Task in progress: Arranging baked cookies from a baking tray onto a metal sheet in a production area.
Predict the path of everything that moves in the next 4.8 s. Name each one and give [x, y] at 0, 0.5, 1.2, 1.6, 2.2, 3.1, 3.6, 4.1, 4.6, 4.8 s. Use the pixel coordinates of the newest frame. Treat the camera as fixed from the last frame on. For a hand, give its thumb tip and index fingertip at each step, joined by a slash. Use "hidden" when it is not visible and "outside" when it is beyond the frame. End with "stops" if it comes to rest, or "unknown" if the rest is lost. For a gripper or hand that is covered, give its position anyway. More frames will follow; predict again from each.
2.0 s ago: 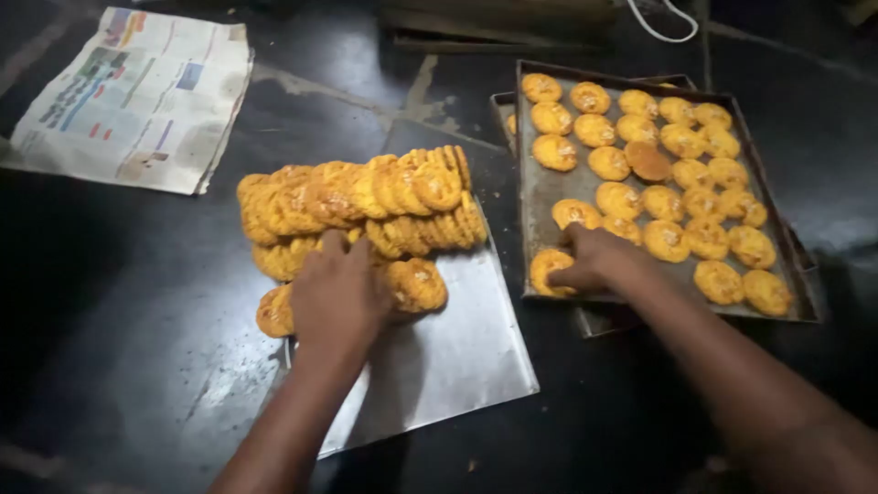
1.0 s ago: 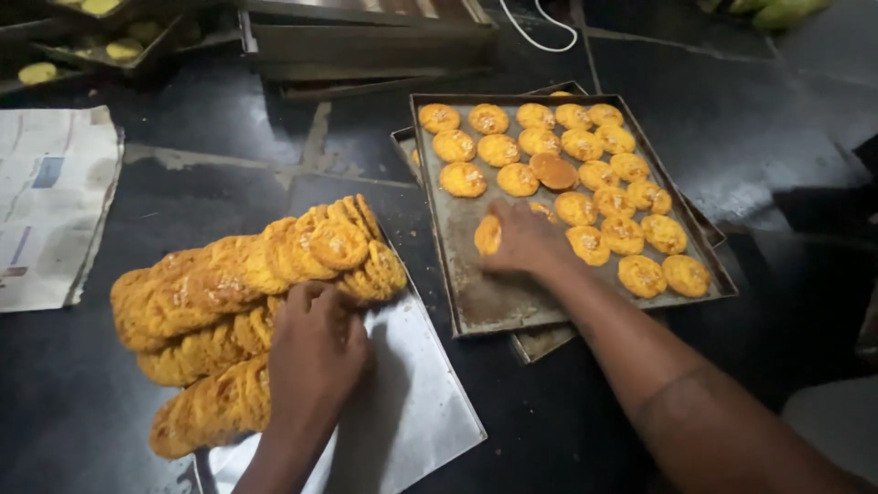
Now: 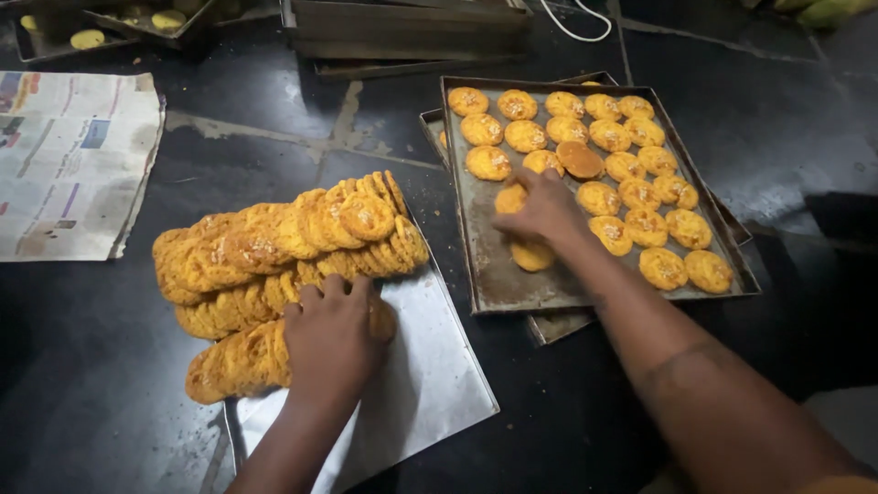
bunch of yellow cookies: [512, 202] [531, 179] [392, 301] [392, 302] [400, 295] [409, 299] [406, 304] [406, 304] [406, 304] hidden
round yellow cookie: [532, 252] [532, 252] [532, 252] [532, 252] [532, 252] [532, 252] [532, 252] [527, 233] [435, 274] [420, 299]
left hand: [375, 338]/[364, 293] [373, 336]/[362, 286] [360, 319]/[351, 295] [363, 325]/[355, 294] [394, 339]/[363, 291] [399, 333]/[373, 277] [418, 333]/[384, 274] [418, 335]/[384, 278] [419, 331]/[382, 276] [413, 329]/[382, 280]
right hand: [497, 228]/[511, 188] [509, 200]/[538, 156] [382, 333]/[392, 267] [387, 329]/[401, 276] [387, 313]/[414, 266] [401, 313]/[423, 269] [406, 311]/[414, 272] [523, 251]/[544, 223] [435, 297]/[448, 239] [423, 324]/[432, 269]

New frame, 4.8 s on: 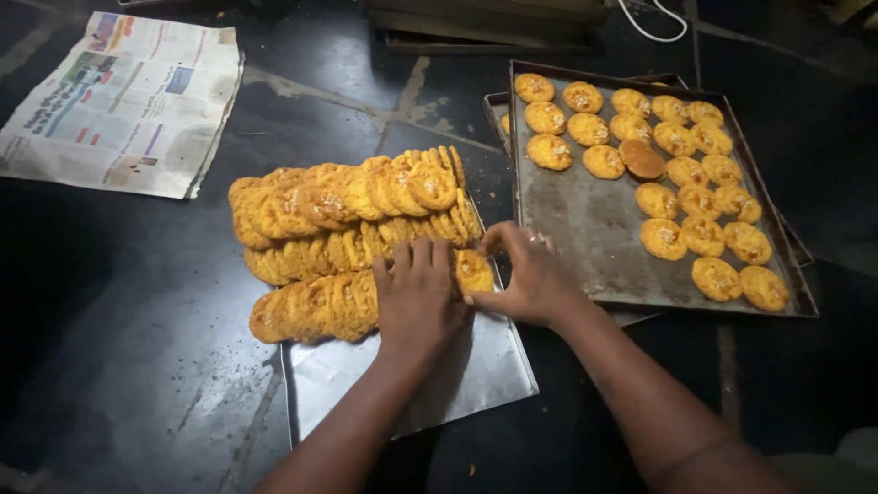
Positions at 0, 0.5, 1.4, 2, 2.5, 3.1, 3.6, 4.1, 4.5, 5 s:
bunch of yellow cookies: hidden hidden [660, 195] [614, 214] [459, 174] [308, 276] [309, 267] [274, 274] [253, 276] [260, 276]
left hand: [465, 301]/[442, 249] [473, 312]/[441, 243] [475, 309]/[439, 232] [470, 310]/[435, 243] [336, 212]/[330, 218] [293, 269]/[296, 279] [224, 274]/[227, 286] [244, 279]/[241, 285] stops
right hand: [474, 298]/[490, 244] [518, 226]/[534, 211] [645, 203]/[680, 185] [600, 226]/[631, 205] [441, 211]/[467, 153] [294, 305]/[310, 239] [302, 294]/[320, 229] [265, 311]/[276, 238] [246, 315]/[256, 244] [269, 311]/[295, 241]

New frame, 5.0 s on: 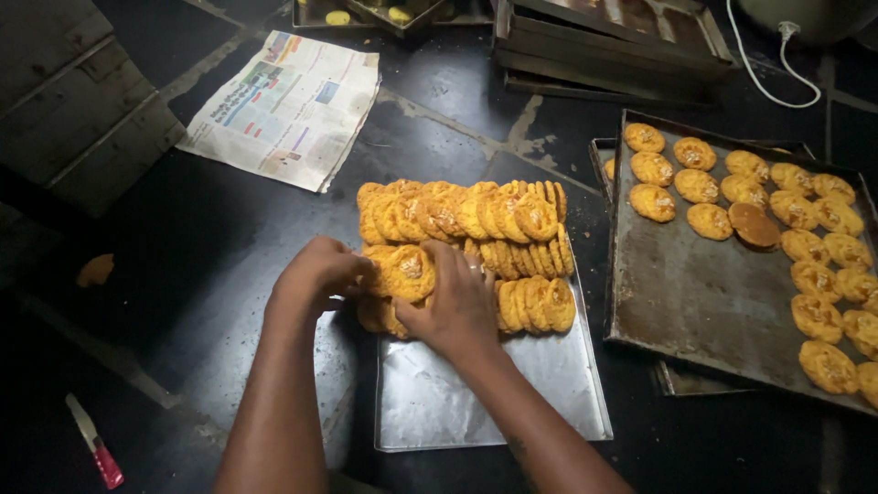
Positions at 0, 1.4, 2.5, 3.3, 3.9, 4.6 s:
bunch of yellow cookies: hidden [648, 171] [642, 253] [651, 271] [642, 214] [535, 249]
left hand: [372, 272]/[367, 276] [347, 207]/[341, 204] [380, 209]/[369, 200] [378, 212]/[371, 205] [378, 207]/[376, 206] [402, 266]/[385, 265]
right hand: [398, 304]/[429, 248] [635, 177]/[657, 151] [624, 254]/[651, 208] [643, 258]/[684, 253] [627, 226]/[650, 200] [527, 283]/[520, 216]

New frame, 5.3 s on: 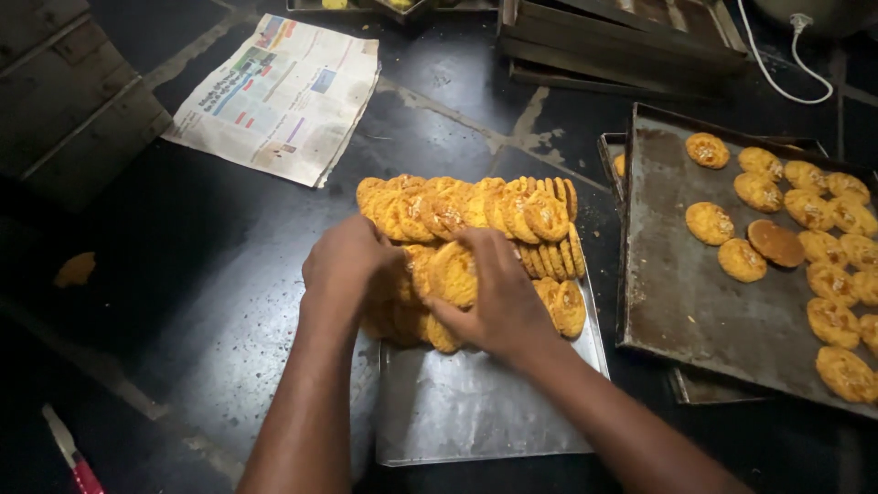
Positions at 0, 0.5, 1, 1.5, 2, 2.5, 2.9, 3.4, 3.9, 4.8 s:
bunch of yellow cookies: [450, 274] [460, 277] [482, 281] [483, 279] [509, 281] stops
bunch of yellow cookies: hidden hidden hidden hidden [698, 217] [687, 221] [733, 227] [716, 245] [717, 257] [805, 201]
upside-down brown cookie: [775, 243] [775, 243] [775, 243] [775, 243] [775, 243] [775, 243] [754, 232] [728, 218] [690, 213] [690, 213]
left hand: [399, 259]/[381, 247] [418, 279]/[397, 261] [436, 274]/[430, 259] [444, 262]/[437, 253] [461, 295]/[453, 253] [471, 303]/[486, 251] [468, 293]/[487, 256] [477, 307]/[483, 255] [480, 310]/[485, 257] [492, 298]/[488, 248]
right hand: [433, 303]/[458, 237] [444, 310]/[467, 239] [467, 312]/[492, 240] [471, 317]/[489, 240] [674, 233]/[701, 193] [674, 234]/[700, 204] [706, 244]/[761, 203] [693, 260]/[751, 223] [702, 275]/[728, 227] [778, 222]/[811, 200]

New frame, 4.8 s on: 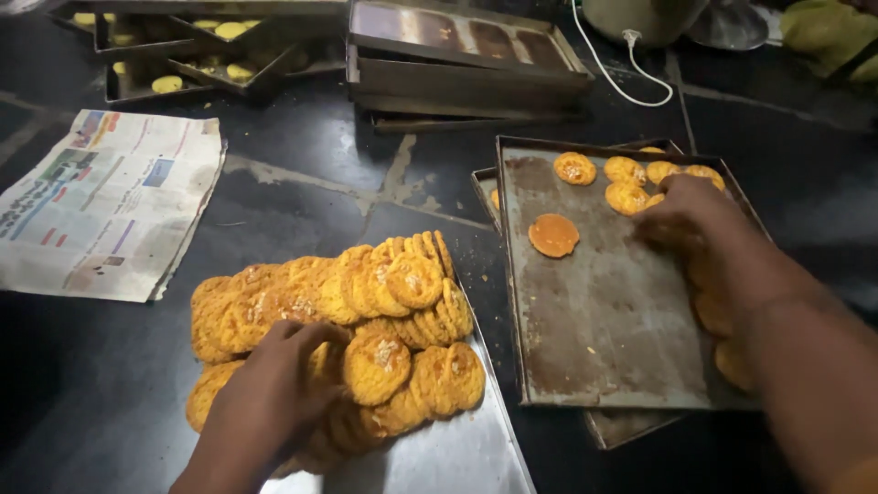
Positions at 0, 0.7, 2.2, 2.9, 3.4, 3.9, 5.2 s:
bunch of yellow cookies: [654, 204] [623, 204] [620, 230] [593, 274] [422, 353] [418, 354] [478, 314]
left hand: [352, 392]/[342, 332] [351, 388]/[340, 331] [370, 373]/[357, 320] [374, 392]/[373, 321] [366, 389]/[366, 334] [384, 401]/[373, 328] [424, 401]/[396, 310]
right hand: [638, 229]/[661, 202] [613, 227]/[624, 192] [609, 254]/[623, 212] [586, 306]/[584, 244] [422, 394]/[416, 308] [423, 387]/[408, 315] [460, 362]/[459, 285]

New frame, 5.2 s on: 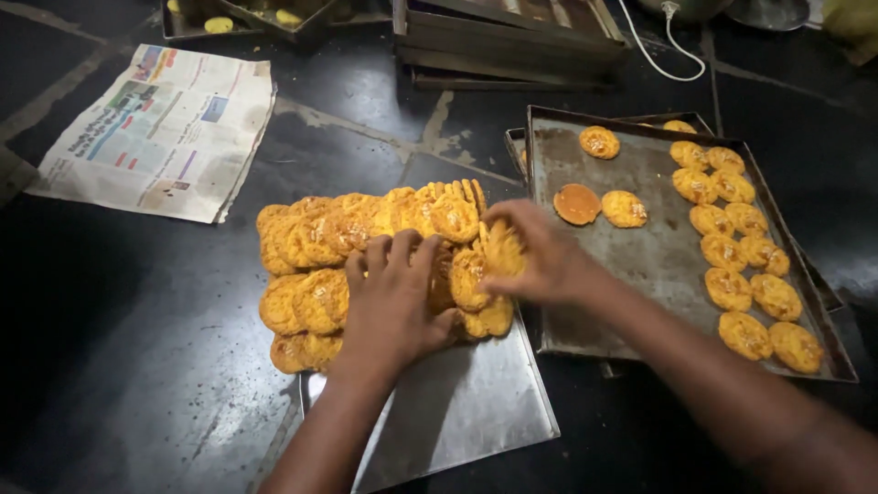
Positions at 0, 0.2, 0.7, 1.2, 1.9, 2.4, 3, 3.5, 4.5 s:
metal sheet: [418, 373] [418, 373] [418, 373] [418, 373] [418, 373] [418, 373] [418, 373] [399, 341] [400, 319]
bunch of yellow cookies: [502, 251] [523, 234] [507, 234] [414, 281] [356, 387] [331, 373] [322, 366] [321, 363] [330, 333]
left hand: [450, 320]/[433, 240] [465, 316]/[455, 245] [486, 293]/[459, 226] [423, 325]/[415, 259] [323, 397]/[313, 373] [320, 385]/[312, 368] [315, 363]/[310, 355] [305, 358]/[298, 356] [301, 320]/[292, 299]
right hand: [484, 290]/[488, 224] [494, 265]/[516, 211] [478, 257]/[501, 208] [399, 272]/[418, 259] [339, 424]/[363, 354] [327, 405]/[349, 346] [329, 404]/[344, 363] [328, 406]/[343, 361] [327, 371]/[346, 328]

